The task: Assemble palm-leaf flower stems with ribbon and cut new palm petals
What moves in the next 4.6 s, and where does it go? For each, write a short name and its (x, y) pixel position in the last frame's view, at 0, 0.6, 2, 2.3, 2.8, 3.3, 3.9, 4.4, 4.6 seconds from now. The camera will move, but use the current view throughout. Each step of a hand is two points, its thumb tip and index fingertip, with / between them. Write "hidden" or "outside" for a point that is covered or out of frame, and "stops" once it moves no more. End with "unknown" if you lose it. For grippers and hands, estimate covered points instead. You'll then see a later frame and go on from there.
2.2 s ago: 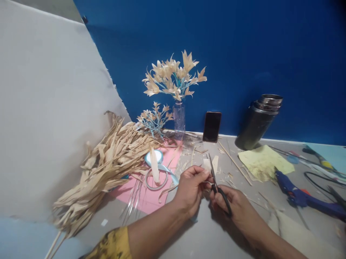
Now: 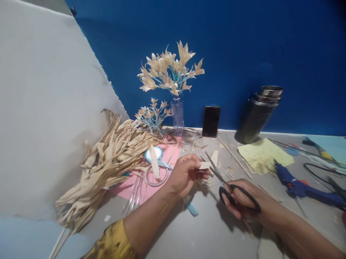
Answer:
black-handled scissors: (226, 186) (224, 188) (236, 168) (236, 170) (230, 173) (218, 185) (217, 185) (221, 180) (222, 179)
small palm-leaf petal piece: (204, 165) (203, 168) (215, 170) (220, 181) (212, 172) (205, 169) (204, 167) (208, 169) (208, 170)
left hand: (203, 165)/(198, 166) (203, 167)/(197, 167) (212, 167)/(208, 171) (221, 178)/(214, 179) (218, 175)/(210, 178) (210, 170)/(204, 173) stops
right hand: (230, 189)/(230, 209) (225, 202)/(233, 211) (222, 180)/(224, 175) (223, 181)/(225, 177) (217, 183)/(222, 185) (213, 195)/(227, 205) (212, 199)/(227, 204) (215, 187)/(224, 203) (215, 186)/(221, 195)

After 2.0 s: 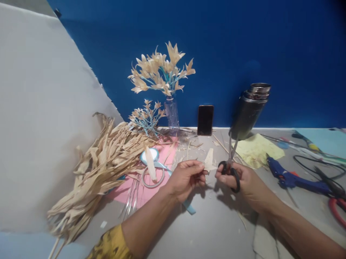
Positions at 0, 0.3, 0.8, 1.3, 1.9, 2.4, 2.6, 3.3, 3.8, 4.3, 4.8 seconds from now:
black-handled scissors: (230, 165) (230, 166) (224, 170) (214, 183) (212, 183) (216, 177) (217, 176) (233, 168) (213, 183) (215, 181) (217, 184)
small palm-leaf petal piece: (210, 168) (215, 178) (207, 170) (200, 167) (199, 166) (203, 167) (203, 168) (213, 175) (196, 162) (197, 161) (201, 168)
left hand: (207, 166)/(203, 169) (216, 175)/(209, 177) (213, 173)/(206, 176) (205, 168)/(199, 171) (203, 167)/(198, 169) (203, 168)/(199, 168) (204, 168)/(199, 169) (218, 175)/(211, 178) (202, 166)/(196, 169) (202, 163)/(195, 164) (203, 168)/(199, 169)
right hand: (217, 177)/(219, 172) (218, 178)/(220, 175) (212, 180)/(217, 182) (209, 193)/(223, 202) (208, 196)/(223, 200) (210, 185)/(220, 199) (211, 184)/(217, 192) (216, 177)/(220, 175) (207, 195)/(220, 203) (210, 194)/(222, 204) (213, 195)/(225, 207)

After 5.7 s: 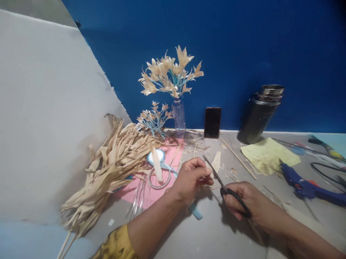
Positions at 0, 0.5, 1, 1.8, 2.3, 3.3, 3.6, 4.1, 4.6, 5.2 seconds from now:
black-handled scissors: (224, 188) (224, 189) (223, 188) (226, 180) (223, 186) (237, 174) (239, 172) (240, 173) (219, 185) (221, 184)
small palm-leaf petal piece: (210, 171) (210, 173) (210, 173) (214, 173) (214, 177) (224, 186) (221, 184) (226, 191) (209, 166) (209, 166)
left hand: (213, 171)/(205, 171) (212, 175)/(205, 174) (213, 174)/(205, 172) (217, 175)/(209, 175) (218, 176)/(209, 175) (225, 183)/(219, 186) (221, 185)/(215, 184) (227, 194)/(223, 193) (211, 167)/(208, 171) (211, 166)/(207, 169)
right hand: (228, 203)/(237, 212) (224, 204)/(238, 216) (225, 201)/(236, 214) (218, 186)/(230, 206) (220, 198)/(233, 210) (225, 190)/(229, 186) (225, 184)/(228, 183) (228, 186)/(230, 183) (212, 190)/(221, 211) (214, 187)/(227, 209)

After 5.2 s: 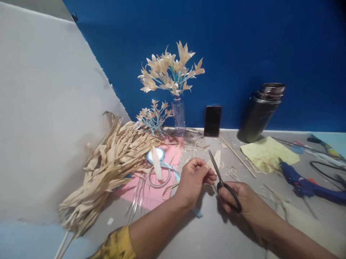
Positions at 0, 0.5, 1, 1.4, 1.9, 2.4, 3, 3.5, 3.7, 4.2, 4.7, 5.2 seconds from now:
black-handled scissors: (222, 183) (241, 173) (231, 176) (222, 184) (222, 186) (221, 185) (221, 186) (246, 158) (249, 154) (253, 149) (244, 157) (255, 152)
small palm-leaf petal piece: (209, 165) (220, 182) (215, 173) (209, 166) (209, 168) (207, 165) (206, 164) (205, 153) (213, 147) (216, 140) (222, 144) (222, 144)
tapered palm-leaf strip: (217, 159) (217, 159) (217, 159) (217, 159) (217, 159) (217, 159) (217, 159) (217, 159) (217, 159) (217, 159) (217, 159) (230, 170)
left hand: (211, 165)/(207, 167) (224, 180)/(218, 181) (216, 174)/(211, 175) (209, 166)/(203, 168) (209, 168)/(205, 170) (207, 165)/(202, 168) (207, 165)/(202, 168) (206, 155)/(201, 151) (216, 148)/(213, 144) (213, 141)/(215, 138) (215, 172)/(214, 168) (217, 166)/(220, 171)
right hand: (215, 186)/(227, 207) (225, 183)/(227, 180) (219, 186)/(226, 191) (215, 192)/(228, 208) (217, 199)/(233, 210) (214, 191)/(224, 211) (215, 193)/(230, 211) (237, 165)/(243, 182) (242, 159)/(249, 177) (248, 157)/(254, 170) (237, 161)/(245, 173) (241, 158)/(244, 161)

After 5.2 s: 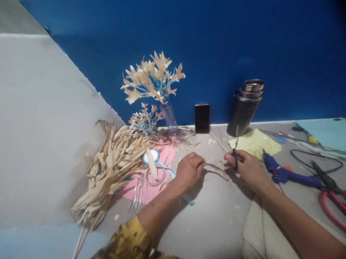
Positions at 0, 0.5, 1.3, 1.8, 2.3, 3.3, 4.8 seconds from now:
black-handled scissors: (236, 151) (230, 162) (210, 176) (209, 183) (209, 184) (210, 193) (206, 188)
tapered palm-leaf strip: (215, 168) (209, 168) (187, 163) (196, 169) (196, 169) (191, 181) (191, 168)
left hand: (204, 166)/(207, 170) (196, 160)/(196, 163) (185, 162)/(186, 165) (192, 170)/(192, 173) (193, 170)/(192, 173) (195, 173)/(192, 180) (191, 168)/(187, 172)
right hand: (224, 158)/(227, 159) (218, 174)/(221, 170) (207, 187)/(212, 190) (208, 197)/(211, 198) (208, 198)/(217, 199) (207, 205)/(224, 203) (202, 199)/(215, 208)

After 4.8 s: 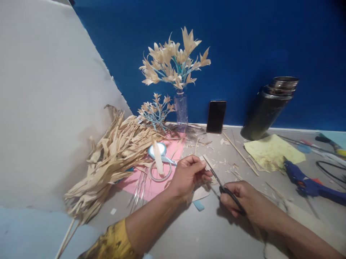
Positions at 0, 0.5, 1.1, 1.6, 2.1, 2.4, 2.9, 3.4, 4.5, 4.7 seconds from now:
black-handled scissors: (222, 187) (231, 174) (246, 173) (248, 172) (248, 168) (253, 166) (247, 169) (247, 167) (249, 167) (244, 170)
tapered palm-leaf strip: (207, 162) (209, 166) (229, 189) (228, 185) (229, 188) (230, 185) (227, 181) (230, 183) (231, 186) (231, 194)
left hand: (209, 162)/(201, 167) (213, 168)/(204, 168) (230, 187)/(222, 188) (228, 185)/(221, 187) (229, 187)/(222, 188) (226, 182)/(220, 184) (224, 179)/(218, 182) (227, 182)/(221, 184) (231, 190)/(224, 193) (236, 196)/(225, 197)
right hand: (217, 199)/(234, 211) (217, 186)/(223, 187) (229, 190)/(232, 186) (223, 185)/(227, 181) (229, 186)/(229, 183) (236, 181)/(231, 177) (228, 182)/(228, 176) (231, 182)/(232, 179) (239, 183)/(233, 181) (229, 185)/(231, 185)

